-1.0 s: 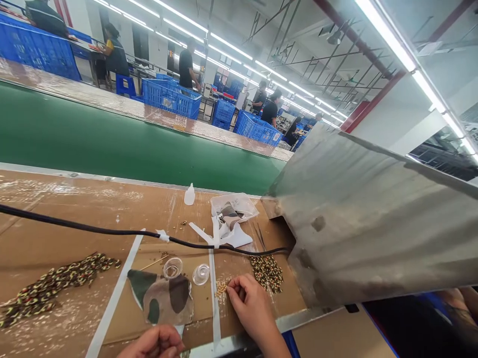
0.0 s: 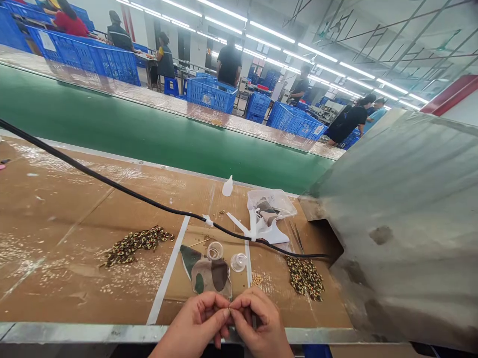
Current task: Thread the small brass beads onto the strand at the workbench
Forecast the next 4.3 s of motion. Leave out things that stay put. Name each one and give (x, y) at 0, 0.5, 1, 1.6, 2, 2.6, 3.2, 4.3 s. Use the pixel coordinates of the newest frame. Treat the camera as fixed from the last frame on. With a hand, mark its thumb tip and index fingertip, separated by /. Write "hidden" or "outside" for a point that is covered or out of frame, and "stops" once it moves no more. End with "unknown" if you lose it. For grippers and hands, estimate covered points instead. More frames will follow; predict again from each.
tiny gold bead: (229, 307) (230, 307) (228, 306) (226, 306) (224, 305) (226, 305) (225, 304) (223, 300)
left hand: (238, 310)/(234, 317) (236, 309)/(233, 316) (233, 304)/(232, 315) (230, 305)/(229, 315) (229, 304)/(230, 311) (227, 304)/(228, 313) (227, 302)/(229, 313) (224, 300)/(227, 311)

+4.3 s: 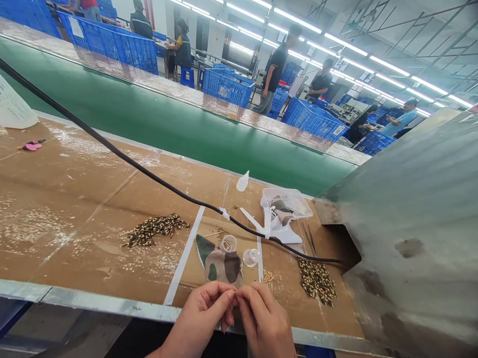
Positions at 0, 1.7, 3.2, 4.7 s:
dark brass bead: hidden hidden (213, 273) (224, 284)
tiny gold bead: (236, 290) (254, 277) (255, 255) (227, 284)
left hand: (238, 291)/(240, 301) (187, 227)/(193, 228) (217, 276)/(216, 273) (229, 286)/(223, 284)
right hand: (242, 301)/(235, 299) (261, 281)/(256, 282) (260, 257)/(256, 263) (238, 287)/(231, 295)

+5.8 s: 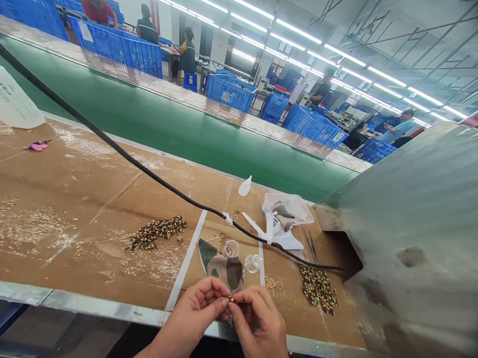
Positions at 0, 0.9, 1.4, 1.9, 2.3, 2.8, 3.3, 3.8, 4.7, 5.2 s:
dark brass bead: (231, 298) (237, 302) (235, 301) (236, 301) (235, 304) stops
left hand: (234, 299)/(229, 298) (240, 304)/(238, 304) (239, 299)/(234, 305) (242, 301)/(235, 306) (240, 301)/(234, 304) (238, 300)/(232, 302) (239, 302)/(232, 304) (239, 302)/(233, 303) (238, 300)/(233, 302) (238, 304)/(234, 306)

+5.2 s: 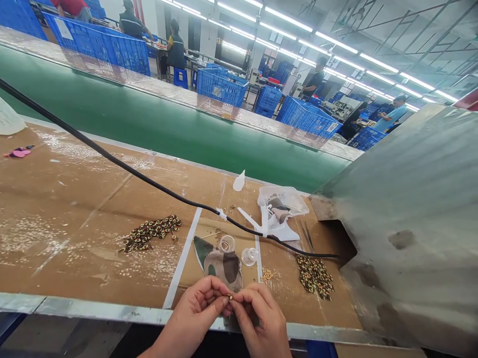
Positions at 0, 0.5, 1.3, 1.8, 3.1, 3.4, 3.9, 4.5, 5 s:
dark brass bead: (230, 298) (229, 302) (232, 298) (231, 302) (279, 273) (286, 273) stops
tiny gold bead: hidden hidden hidden hidden hidden hidden (262, 278) (238, 297) (236, 296)
left hand: (234, 297)/(230, 300) (233, 299)/(229, 300) (233, 299)/(227, 301) (235, 298)/(229, 302) (238, 303)/(237, 301) (239, 300)/(237, 300) (238, 300)/(237, 301) (241, 295)/(241, 302) (242, 295)/(241, 307)
right hand: (236, 304)/(233, 307) (239, 309)/(234, 307) (244, 306)/(238, 307) (242, 304)/(235, 306) (282, 276)/(282, 283) (280, 280)/(277, 284) (266, 282)/(261, 286) (242, 298)/(240, 306) (242, 302)/(236, 306)

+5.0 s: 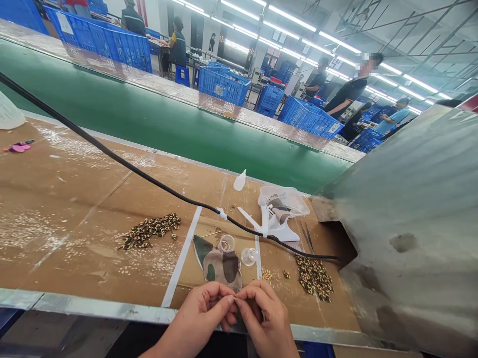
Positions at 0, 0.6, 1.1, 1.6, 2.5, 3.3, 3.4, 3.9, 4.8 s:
tiny gold bead: (235, 296) (235, 297) (236, 297) (236, 299) (235, 299) (254, 258) (253, 255) (251, 253) (254, 259)
left hand: (242, 295)/(240, 307) (241, 295)/(239, 303) (241, 297)/(241, 304) (239, 296)/(240, 306) (236, 297)/(237, 306) (234, 298)/(235, 298) (233, 297)/(234, 299) (234, 298)/(234, 300) (207, 279)/(212, 282)
right hand: (241, 302)/(235, 306) (241, 301)/(235, 307) (242, 301)/(236, 307) (245, 306)/(237, 306) (243, 304)/(236, 307) (261, 259)/(256, 263) (258, 256)/(255, 261) (259, 258)/(255, 264) (260, 262)/(259, 262)

